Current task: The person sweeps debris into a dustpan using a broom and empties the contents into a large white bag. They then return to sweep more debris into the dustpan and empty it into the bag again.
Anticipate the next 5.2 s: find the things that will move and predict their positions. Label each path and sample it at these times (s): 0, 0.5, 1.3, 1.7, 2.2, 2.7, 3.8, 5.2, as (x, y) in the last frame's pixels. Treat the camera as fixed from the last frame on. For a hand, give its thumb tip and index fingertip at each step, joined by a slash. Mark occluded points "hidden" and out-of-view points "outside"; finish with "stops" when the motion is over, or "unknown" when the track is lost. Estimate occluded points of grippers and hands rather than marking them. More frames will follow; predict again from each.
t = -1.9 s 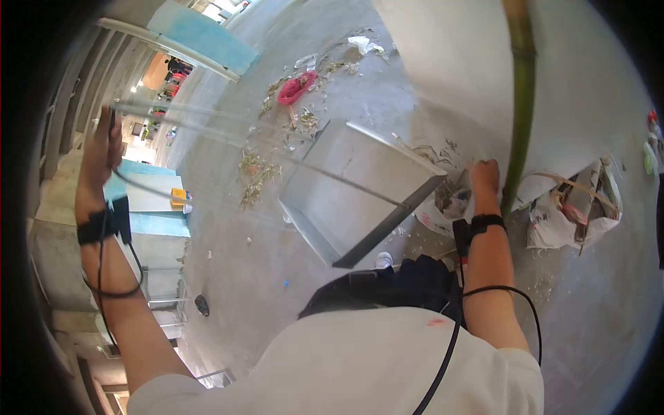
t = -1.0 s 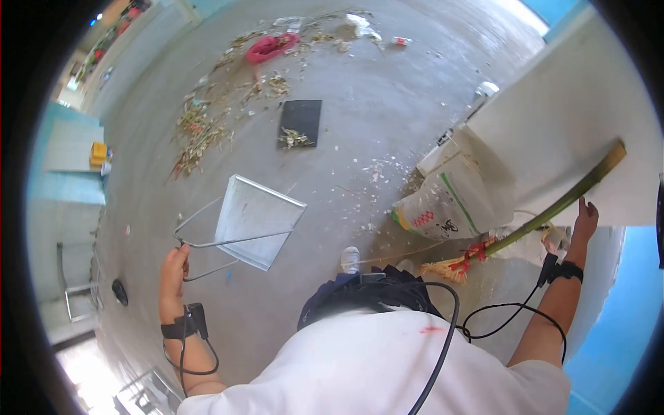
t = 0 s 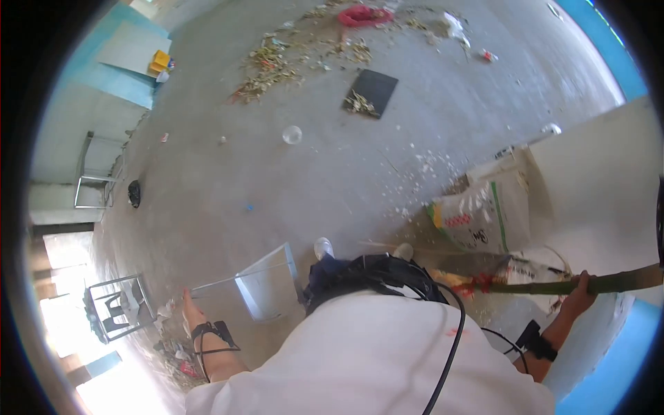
metal dustpan with long wire handle: (268, 284) (247, 247) (233, 229) (222, 218) (206, 195) (212, 175) (216, 191) (216, 191)
broom with green bamboo handle: (539, 287) (452, 186) (304, 51) (245, 38) (221, 27) (197, 31) (170, 70) outside
left hand: (183, 288)/(190, 295) (172, 261)/(181, 272) (143, 213)/(148, 223) (145, 194)/(149, 203) (141, 159)/(142, 167) (142, 151)/(142, 159) (89, 271)/(87, 274) (141, 44)/(140, 44)
right hand: (585, 273)/(585, 278) (402, 81)/(417, 83) (255, 5)/outside (198, 21)/(201, 19) (185, 12)/(187, 12) (161, 13)/(164, 6) (144, 59)/(144, 55) outside

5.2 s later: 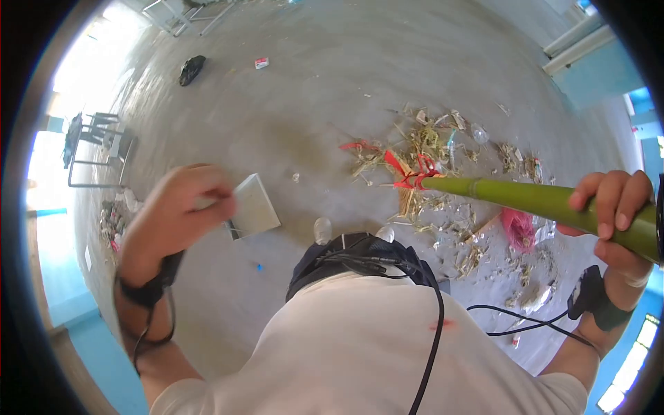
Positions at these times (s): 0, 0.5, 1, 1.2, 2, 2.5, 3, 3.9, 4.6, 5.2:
broom with green bamboo handle: (498, 192) (238, 141) (367, 140) (459, 147) (620, 204) (539, 171) (490, 174) (394, 329) (504, 308) (480, 307)
pile of straw and litter: (420, 150) (420, 150) (420, 150) (420, 150) (420, 150) (420, 150) (420, 150) (447, 271) (499, 244) (500, 254)
clear plastic cup: (349, 202) (349, 202) (349, 202) (349, 202) (349, 202) (349, 202) (349, 202) (446, 199) (426, 155) (426, 155)
flat wooden stick: (486, 226) (486, 226) (486, 226) (486, 226) (486, 226) (486, 226) (486, 226) (486, 226) (499, 235) (527, 253)
left hand: (224, 208)/(222, 202) (263, 196)/(253, 160) (332, 192)/(333, 155) (414, 190)/(417, 154) (580, 112)/(575, 112) (541, 190)/(540, 183) (470, 211)/(463, 196) outside/(335, 397) (461, 386)/(455, 360) (435, 412)/(432, 378)
right hand: (598, 249)/(625, 219) (227, 108)/(220, 73) (391, 138)/(396, 117) (503, 154)/(511, 137) (621, 205)/(626, 188) (519, 180)/(515, 172) (470, 192)/(466, 188) (356, 362)/(345, 361) (469, 323)/(466, 320) (442, 325)/(434, 325)

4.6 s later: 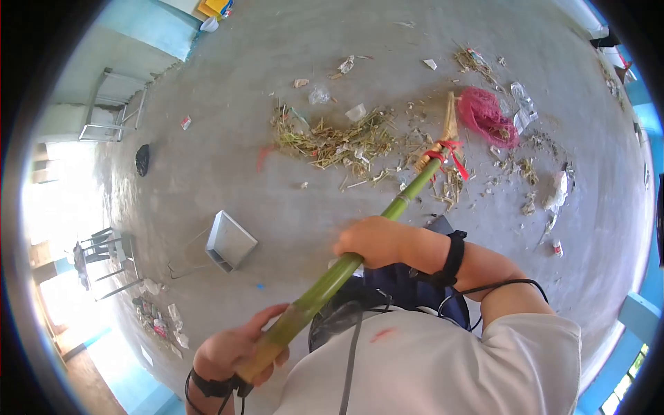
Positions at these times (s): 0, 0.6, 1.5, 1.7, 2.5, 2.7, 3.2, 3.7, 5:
broom with green bamboo handle: (386, 218) (355, 232) (263, 281) (229, 308) (190, 291) (181, 284) (155, 326) (192, 352) (185, 262)
pile of straw and litter: (334, 140) (338, 150) (238, 207) (213, 233) (177, 243) (165, 239) (133, 270) (217, 225) (217, 225)
clear plastic cup: (356, 113) (356, 113) (356, 113) (233, 191) (184, 209) (184, 209) (153, 250) (203, 230) (203, 230)
flat wooden stick: (442, 136) (422, 127) (273, 178) (230, 213) (183, 239) (169, 238) (139, 281) (218, 231) (218, 231)
left hand: (258, 350)/(286, 315) (278, 390)/(278, 342) (229, 366)/(234, 341) (214, 387)/(217, 367) (174, 361)/(183, 342) (168, 368)/(175, 352) outside/(165, 401) outside/(204, 407) (166, 329)/(175, 310)
right hand: (361, 259)/(350, 257) (335, 273)/(322, 276) (288, 283)/(279, 284) (254, 314)/(248, 315) (221, 285)/(218, 290) (213, 300)/(210, 307) (188, 347)/(184, 353) (222, 355)/(220, 358) (216, 247)/(212, 255)

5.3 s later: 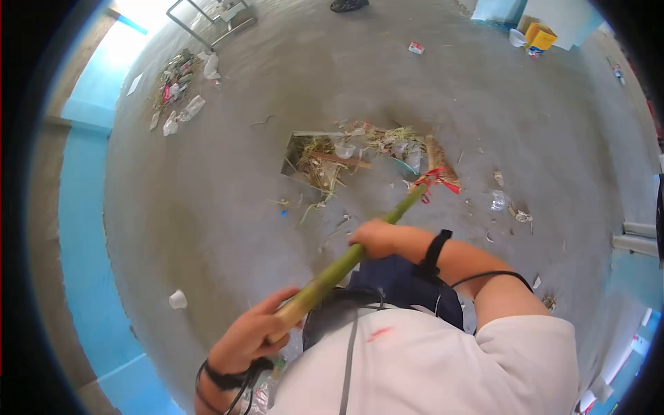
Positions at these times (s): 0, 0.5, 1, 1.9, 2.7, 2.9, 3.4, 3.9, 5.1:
broom with green bamboo handle: (380, 226) (360, 196) (290, 272) (227, 313) (236, 291) (201, 290) (204, 255) (155, 273) (370, 371)
pile of straw and litter: (353, 154) (332, 146) (285, 202) (235, 236) (259, 198) (231, 208) (224, 185) (190, 224) (324, 159)
left hand: (281, 326)/(299, 296) (243, 352)/(262, 309) (229, 381)/(238, 353) (199, 394)/(199, 370) (163, 370)/(172, 348) (144, 398)/(155, 382) (141, 296)/(153, 292) (96, 324)/(100, 319) (306, 379)/(326, 369)
right hand: (368, 252)/(354, 249) (361, 235)/(339, 235) (297, 285)/(286, 290) (241, 318)/(233, 316) (240, 304)/(230, 303) (209, 314)/(198, 313) (227, 264)/(218, 261) (163, 278)/(154, 273) (364, 349)/(364, 346)

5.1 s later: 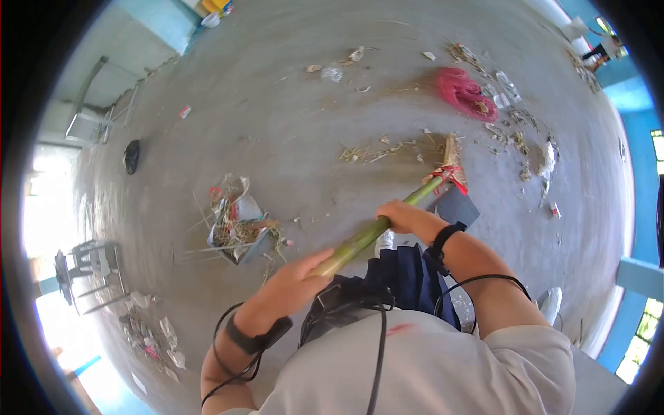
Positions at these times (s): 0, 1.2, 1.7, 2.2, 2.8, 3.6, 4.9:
broom with green bamboo handle: (392, 214) (244, 288) (433, 160) (247, 173) (196, 140) (312, 52) (186, 319)
pile of straw and litter: (239, 224) (239, 224) (239, 224) (239, 224) (239, 224) (239, 224) (148, 279)
left hand: (326, 282)/(332, 253) outside/(156, 397) (396, 184)/(399, 172) (157, 284)/(164, 269) (94, 317)/(91, 290) (285, 72)/(284, 71) outside
right hand: (385, 224)/(380, 222) (255, 309)/(235, 307) (433, 170)/(423, 164) (253, 212)/(242, 215) (203, 217)/(194, 235) (325, 79)/(317, 84) (227, 329)/(226, 343)

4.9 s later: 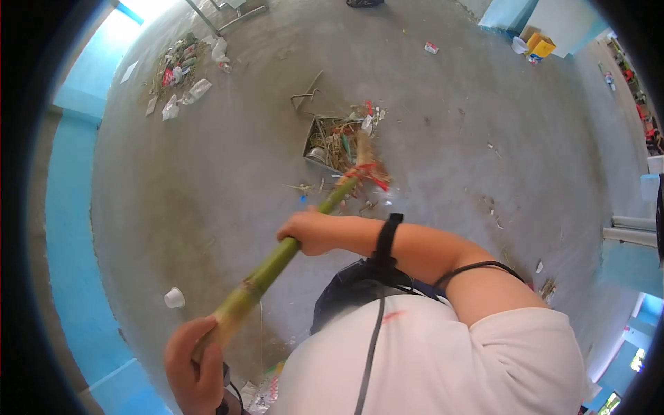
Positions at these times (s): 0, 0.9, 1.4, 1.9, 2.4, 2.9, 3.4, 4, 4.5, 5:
broom with green bamboo handle: (316, 216) (550, 267) (529, 256) (378, 241) (349, 248) (332, 288) (456, 296) (296, 256) (239, 256) (333, 189)
pile of straw and litter: (342, 140) (348, 143) (348, 143) (348, 143) (348, 143) (348, 143) (348, 143) (348, 143) (348, 143) (364, 122)
left hand: (204, 351)/(203, 327) (546, 266)/(545, 258) (521, 265)/(520, 255) (246, 348)/(233, 335) (242, 298)/(234, 293) outside/(153, 414) (385, 323)/(388, 306) (173, 286)/(163, 284) (115, 378)/(105, 358) (191, 282)/(174, 285)
right hand: (304, 245)/(284, 247) (529, 271)/(526, 264) (502, 260)/(498, 252) (349, 257)/(328, 253) (340, 254)/(324, 248) (316, 294)/(287, 292) (433, 305)/(423, 296) (295, 257)/(282, 246) (253, 269)/(233, 262) (317, 220)/(298, 214)

